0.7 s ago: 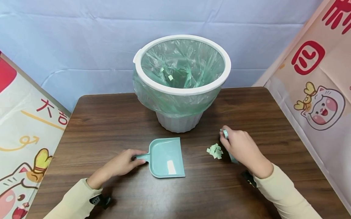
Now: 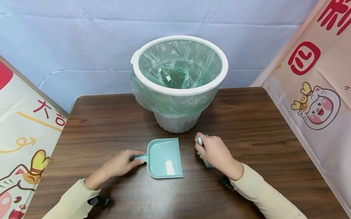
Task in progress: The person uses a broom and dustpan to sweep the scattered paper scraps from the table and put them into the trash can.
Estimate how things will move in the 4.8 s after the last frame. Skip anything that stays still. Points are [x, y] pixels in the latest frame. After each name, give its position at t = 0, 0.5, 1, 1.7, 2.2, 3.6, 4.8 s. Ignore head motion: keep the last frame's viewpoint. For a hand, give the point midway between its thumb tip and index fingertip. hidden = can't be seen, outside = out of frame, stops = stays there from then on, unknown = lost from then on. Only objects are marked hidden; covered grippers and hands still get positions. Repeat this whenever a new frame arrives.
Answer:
small teal hand brush: [205, 157] [190, 159] [181, 157] [175, 153] [190, 150] [187, 152] [192, 146]
pile of pale green paper scraps: [199, 155] [184, 158] [172, 160] [167, 161] [167, 161] [164, 163] [165, 164]
right hand: [203, 144] [186, 143] [180, 144] [178, 143] [194, 136] [191, 138] [198, 133]

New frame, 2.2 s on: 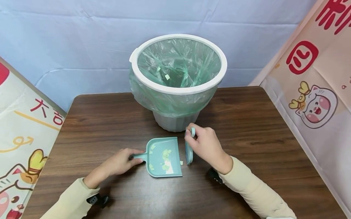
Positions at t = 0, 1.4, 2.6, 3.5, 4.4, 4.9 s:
mint green dustpan: [162, 158] [160, 160] [160, 161] [160, 161] [147, 150] [126, 135]
small teal hand brush: [189, 149] [186, 151] [191, 144] [224, 144] stops
pile of pale green paper scraps: [166, 159] [163, 162] [164, 163] [164, 163] [151, 149] [130, 135]
left hand: [148, 156] [145, 158] [146, 159] [146, 159] [130, 151] [106, 140]
right hand: [193, 135] [190, 136] [197, 132] [232, 129] stops

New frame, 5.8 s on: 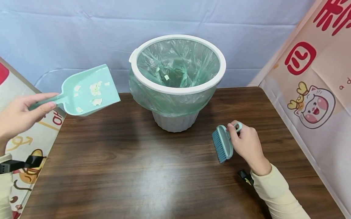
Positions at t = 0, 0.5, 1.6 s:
mint green dustpan: [89, 91] [83, 60] hidden
pile of pale green paper scraps: [95, 91] [89, 60] hidden
left hand: [64, 100] [55, 65] unknown

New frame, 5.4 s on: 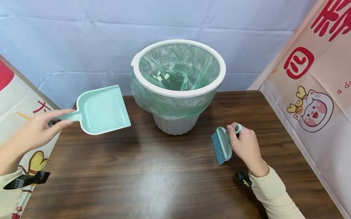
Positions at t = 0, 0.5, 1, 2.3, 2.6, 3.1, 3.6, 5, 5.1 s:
mint green dustpan: [102, 111] [126, 134] [135, 144] [150, 158] [154, 158] stops
small teal hand brush: [223, 145] [222, 144] [223, 144] [222, 144] [222, 144] [221, 144] [181, 150] [162, 157] [162, 157]
left hand: [78, 117] [108, 135] [119, 144] [134, 157] [138, 156] [141, 156] stops
right hand: [231, 129] [231, 128] [231, 128] [230, 128] [230, 128] [227, 130] [194, 159] [179, 171] [180, 171]

